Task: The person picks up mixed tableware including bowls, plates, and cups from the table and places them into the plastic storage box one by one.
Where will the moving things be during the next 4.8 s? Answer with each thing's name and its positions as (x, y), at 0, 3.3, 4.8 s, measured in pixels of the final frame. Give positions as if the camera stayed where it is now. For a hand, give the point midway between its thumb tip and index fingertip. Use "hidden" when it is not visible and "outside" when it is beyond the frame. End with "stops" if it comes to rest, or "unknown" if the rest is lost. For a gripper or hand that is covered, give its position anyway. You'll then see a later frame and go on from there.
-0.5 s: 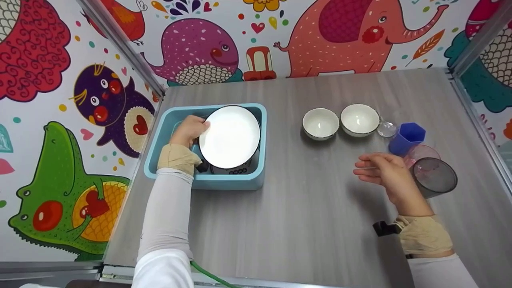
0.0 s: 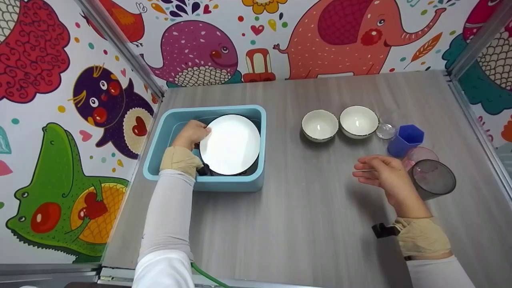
white plate with dark rim: (230, 144) (234, 156) (235, 161)
left hand: (210, 132) (215, 148) unknown

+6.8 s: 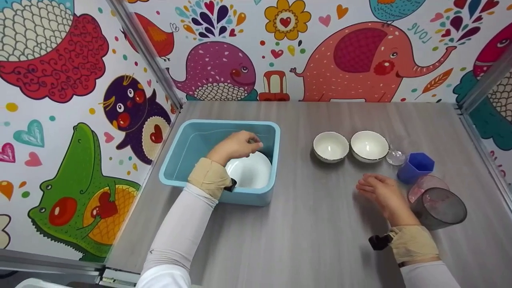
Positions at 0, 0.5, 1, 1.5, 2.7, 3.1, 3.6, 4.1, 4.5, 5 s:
left hand: (261, 148) (270, 156) (275, 164) (273, 164) (276, 168) (278, 168) (279, 167) (278, 166) (278, 165) (281, 160)
right hand: (362, 180) (355, 176) (351, 172) (346, 169) (340, 160) (340, 159) (337, 156) (336, 158) (337, 164) (340, 163)

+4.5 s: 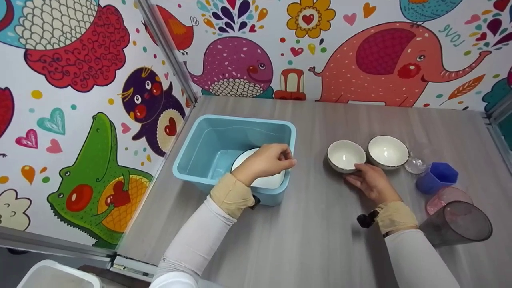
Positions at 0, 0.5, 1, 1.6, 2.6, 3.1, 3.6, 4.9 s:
white bowl with dark rim: (346, 156) (349, 155) (352, 157) (352, 159) (345, 163) (342, 165) (340, 166) (332, 161)
left hand: (293, 167) (296, 162) (302, 157) (304, 154) (319, 154) (327, 160) (324, 163) (318, 154)
right hand: (353, 168) (357, 168) (363, 169) (364, 172) (358, 177) (353, 177) (351, 177) (344, 176)

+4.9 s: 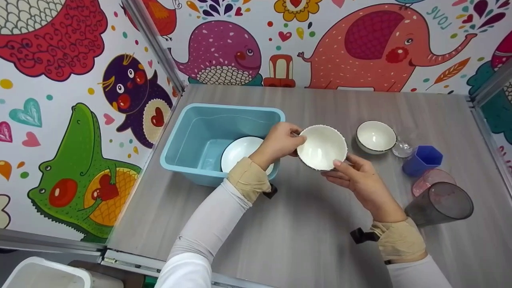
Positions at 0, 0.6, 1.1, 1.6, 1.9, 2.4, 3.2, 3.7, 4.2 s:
white bowl with dark rim: (322, 147) (313, 141) (298, 134) (277, 129) (266, 127) (254, 128) (256, 137) (254, 144) (254, 149)
left hand: (308, 141) (298, 134) (283, 127) (265, 121) (255, 118) (245, 119) (248, 129) (246, 138) (246, 143)
right hand: (333, 161) (312, 171) (291, 169) (276, 164) (273, 163) (267, 165) stops

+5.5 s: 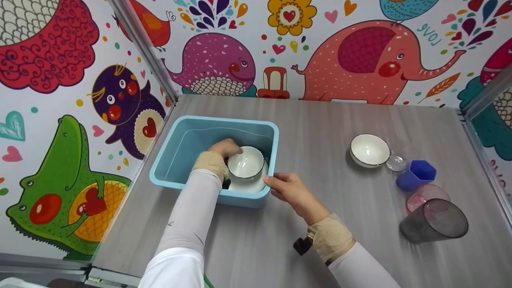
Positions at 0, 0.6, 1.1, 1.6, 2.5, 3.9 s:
left hand: (239, 158) (240, 156) (240, 155) (234, 151) (245, 130) (262, 142)
right hand: (263, 180) (263, 180) (263, 180) (264, 180) (332, 173) (369, 164)

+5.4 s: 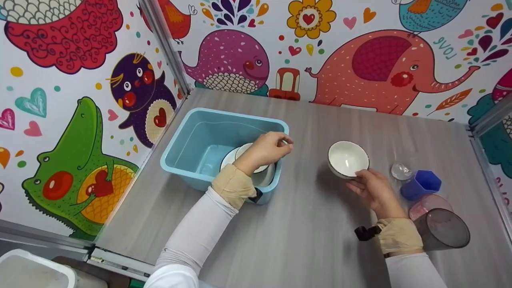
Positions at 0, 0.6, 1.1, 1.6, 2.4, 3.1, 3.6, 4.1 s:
white bowl with dark rim: (348, 160) (337, 160) (331, 163) (327, 165) (322, 166) (313, 161) (303, 154) (290, 147)
left hand: (292, 149) (303, 150) (310, 153) (312, 160) (308, 158) (299, 153) (289, 147) (277, 141)
right hand: (355, 174) (348, 174) (343, 176) (339, 178) (334, 179) (327, 175) (313, 181) (288, 186)

